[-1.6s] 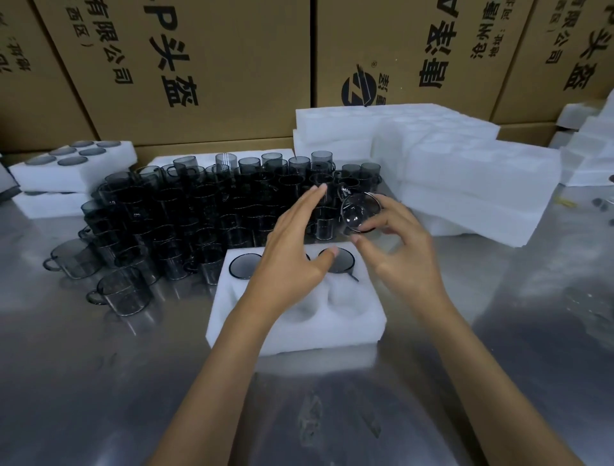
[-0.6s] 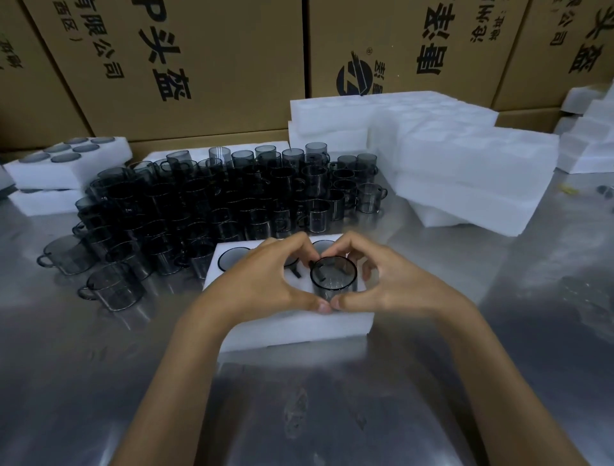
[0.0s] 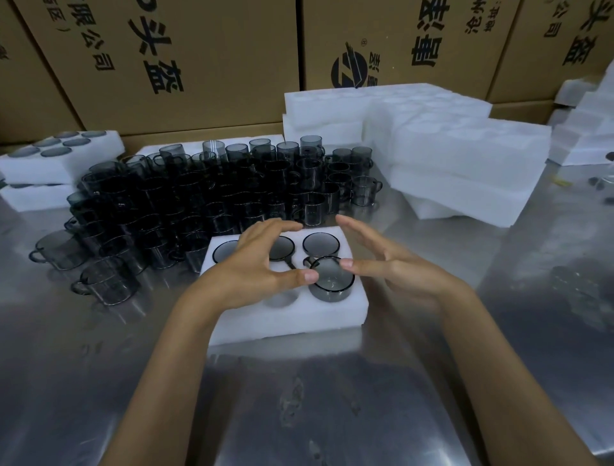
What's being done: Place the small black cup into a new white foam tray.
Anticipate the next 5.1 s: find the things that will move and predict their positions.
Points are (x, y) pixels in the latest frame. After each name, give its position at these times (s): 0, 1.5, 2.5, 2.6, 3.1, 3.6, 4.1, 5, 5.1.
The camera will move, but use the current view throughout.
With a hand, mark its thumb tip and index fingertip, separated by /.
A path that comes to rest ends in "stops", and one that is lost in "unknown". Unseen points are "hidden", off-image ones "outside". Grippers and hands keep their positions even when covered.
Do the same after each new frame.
small black glass cup: (331, 279) (334, 266) stops
small black glass cup: (196, 251) (200, 248) (322, 225) (323, 227) (297, 246) (293, 267) (292, 274) stops
small black glass cup: hidden hidden (186, 235) (186, 235) (186, 235) (186, 235) (186, 235) (166, 240) (164, 237)
left hand: (316, 272)/(309, 224) (199, 255)/(200, 250) (322, 241)/(322, 195) (308, 226)/(300, 174) (284, 226)/(288, 204) (285, 252)/(287, 239) (285, 268)/(264, 214) (165, 260)/(162, 230) (172, 244)/(166, 219)
right hand: (338, 268)/(332, 215) (345, 242)/(341, 226) (320, 251)/(334, 212) (320, 252)/(336, 213) (292, 273)/(302, 218) (289, 284)/(296, 250) (290, 283)/(292, 257) (332, 240)/(320, 231) (332, 241)/(321, 232)

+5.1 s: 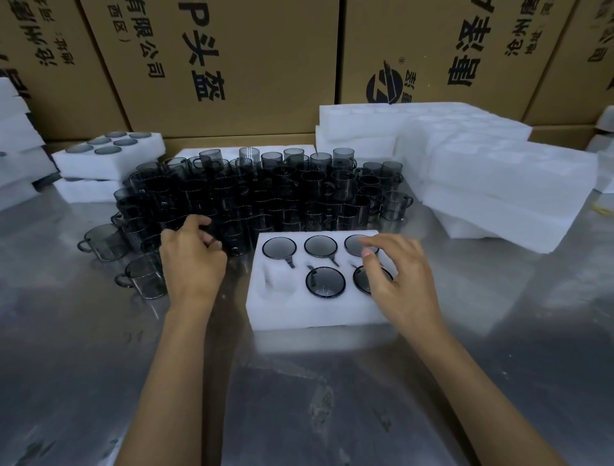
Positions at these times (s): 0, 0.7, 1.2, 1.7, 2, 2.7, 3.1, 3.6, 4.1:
small black glass cup: (209, 237) (290, 217) (319, 224) (269, 269) (271, 276) (273, 283) (273, 284) (275, 283) (278, 281)
left hand: (212, 244)/(209, 220) (299, 209)/(284, 182) (306, 224)/(306, 196) (273, 258)/(268, 245) (275, 252)/(276, 245) (264, 277)/(256, 247) (264, 284)/(266, 258) (275, 277)/(274, 274) (284, 268)/(272, 255)
right hand: (368, 254)/(357, 244) (278, 241)/(295, 196) (294, 233)/(319, 208) (274, 273)/(280, 246) (288, 261)/(279, 259) (288, 269)/(274, 264) (288, 274)/(274, 265) (297, 265)/(289, 243) (383, 232)/(380, 259)

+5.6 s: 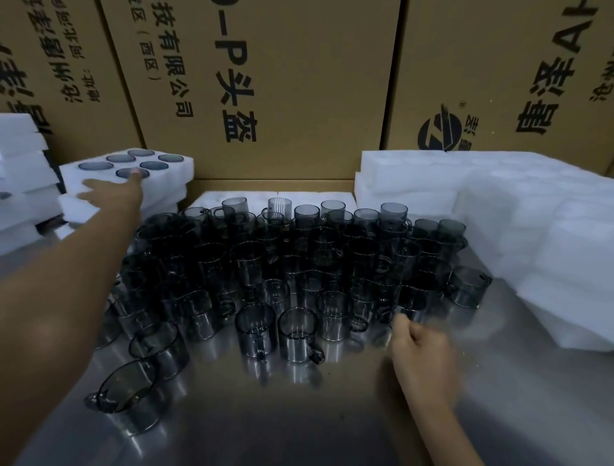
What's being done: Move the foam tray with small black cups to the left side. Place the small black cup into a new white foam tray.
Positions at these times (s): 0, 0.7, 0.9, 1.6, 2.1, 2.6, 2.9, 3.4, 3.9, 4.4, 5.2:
white foam tray: (579, 252) (579, 252) (579, 252) outside (441, 370) (399, 420) (409, 445) outside stops
small black glass cup: (256, 331) (256, 331) (256, 331) (256, 331) (257, 339) (258, 349) (251, 355) (381, 413) outside outside outside
left hand: (138, 168)/(84, 185) (255, 239)/(226, 210) (310, 311)/(296, 266) (353, 376)/(348, 329) (272, 348)/(287, 330) (274, 360)/(255, 317) (265, 350)/(253, 341) (368, 389)/(338, 308) (369, 424)/(378, 336) (327, 388)/(328, 360) (331, 393)/(320, 350)
right hand: (401, 318)/(388, 344) (408, 326)/(392, 355) (405, 340)/(395, 353) outside/(607, 240) outside/(381, 434) (412, 383)/(423, 345) (407, 397)/(402, 354) (411, 399)/(422, 318) (377, 428)/(394, 348) (344, 419)/(334, 339) (344, 417)/(340, 343)

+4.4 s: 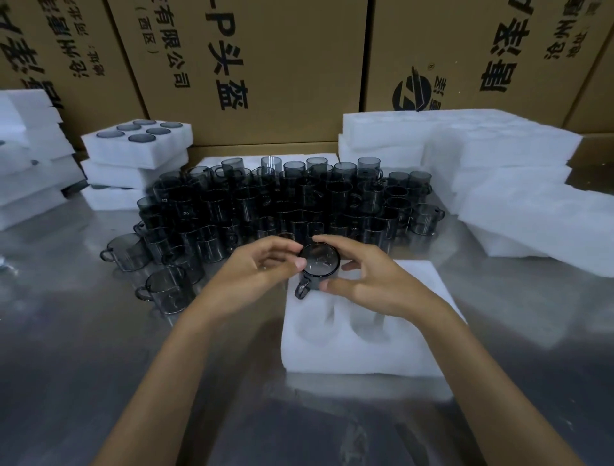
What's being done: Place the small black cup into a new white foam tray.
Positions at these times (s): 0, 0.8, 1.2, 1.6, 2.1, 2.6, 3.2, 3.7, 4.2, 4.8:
white foam tray: (369, 317) (369, 317) (369, 317) (369, 317) (369, 317) (369, 317) (369, 317) (369, 317) (351, 319) (361, 323)
small black glass cup: (319, 263) (316, 276) (301, 276) stops
small black glass cup: (286, 250) (286, 250) (285, 248) (284, 212) (359, 238) (377, 264) (383, 280) (369, 280) stops
small black glass cup: (171, 290) (171, 290) (171, 290) (171, 290) (171, 290) (171, 290) (171, 290) (171, 290) (167, 282) (327, 241)
left hand: (302, 262)/(304, 248) (308, 274)/(301, 253) (290, 267)/(290, 245) (279, 239)/(287, 228) (336, 265)/(342, 208) (351, 280)/(356, 240) (352, 288)/(356, 255) (263, 256)/(265, 224) (198, 286)/(171, 262) (354, 257)/(325, 206)
right hand: (315, 283)/(309, 238) (315, 283)/(315, 246) (340, 251)/(331, 237) (338, 253)/(340, 217) (355, 262)/(355, 209) (363, 283)/(364, 235) (375, 275)/(367, 254) (376, 268)/(374, 258) (379, 258)/(369, 256) (345, 246)/(345, 234)

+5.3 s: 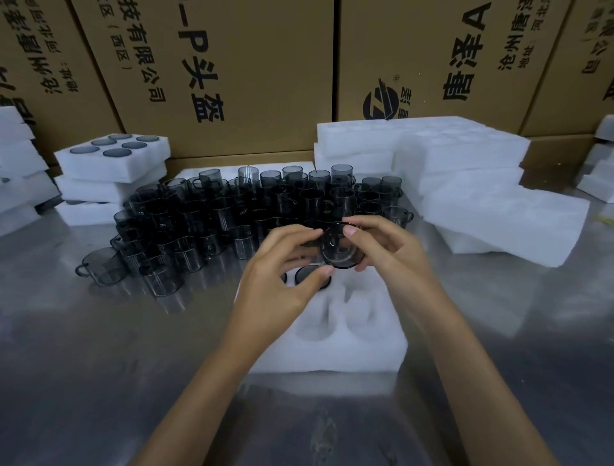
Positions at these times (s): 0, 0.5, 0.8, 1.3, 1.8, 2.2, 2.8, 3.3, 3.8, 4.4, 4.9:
small black glass cup: (341, 245) (361, 269) (360, 271) (359, 277) (346, 271) stops
small black glass cup: (347, 237) (347, 237) (347, 237) (347, 237) (346, 239) (355, 242) (358, 266) (351, 308) (354, 315) (355, 310) (356, 307)
left hand: (330, 268)/(322, 231) (353, 278)/(353, 244) (350, 280)/(345, 246) (349, 282)/(348, 256) (337, 276)/(339, 256) (318, 263)/(327, 245) (364, 291)/(351, 226) (355, 333)/(360, 276) (353, 325)/(365, 285) (357, 313)/(365, 282) (281, 241)/(289, 231)
right hand: (347, 230)/(344, 221) (358, 242)/(373, 275) (357, 245)/(349, 251) (355, 260)/(350, 261) (357, 245)/(349, 227) (360, 252)/(369, 248) (332, 275)/(356, 243) (369, 276)/(365, 279) (364, 297)/(364, 285) (362, 296)/(360, 264) (392, 267)/(386, 266)

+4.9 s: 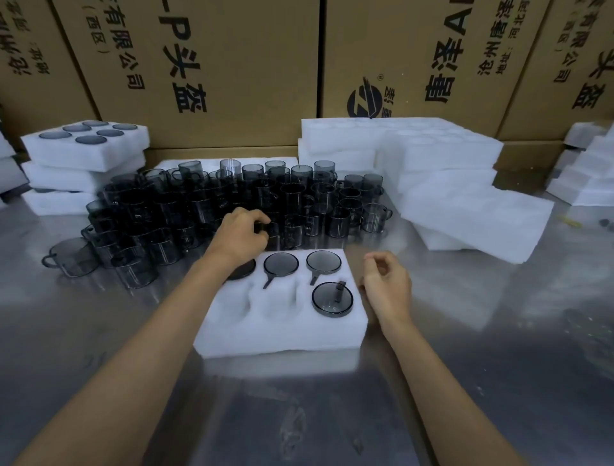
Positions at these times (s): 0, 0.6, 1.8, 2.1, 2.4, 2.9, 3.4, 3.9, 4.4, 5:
small black glass cup: (270, 234) (263, 215) (292, 273) (284, 289) (282, 293) (281, 297) (280, 297) (282, 303) stops
small black glass cup: (134, 267) (134, 267) (134, 267) (134, 267) (134, 267) (134, 267) (134, 267) (134, 267) (127, 262) (173, 221)
left hand: (260, 234)/(268, 224) (264, 232)/(268, 230) (295, 304)/(294, 247) (285, 316)/(286, 261) (282, 317)/(284, 267) (268, 293)/(286, 263) (268, 315)/(288, 267) (277, 316)/(290, 283) (139, 268)/(121, 241) (180, 235)/(181, 230)
right hand: (368, 261)/(362, 261) (373, 257)/(361, 258) (297, 253)/(298, 241) (291, 265)/(294, 263) (289, 270)/(293, 273) (298, 289)/(297, 273) (297, 299)/(286, 274) (291, 316)/(285, 288) (325, 251)/(321, 238) (314, 257)/(313, 237)

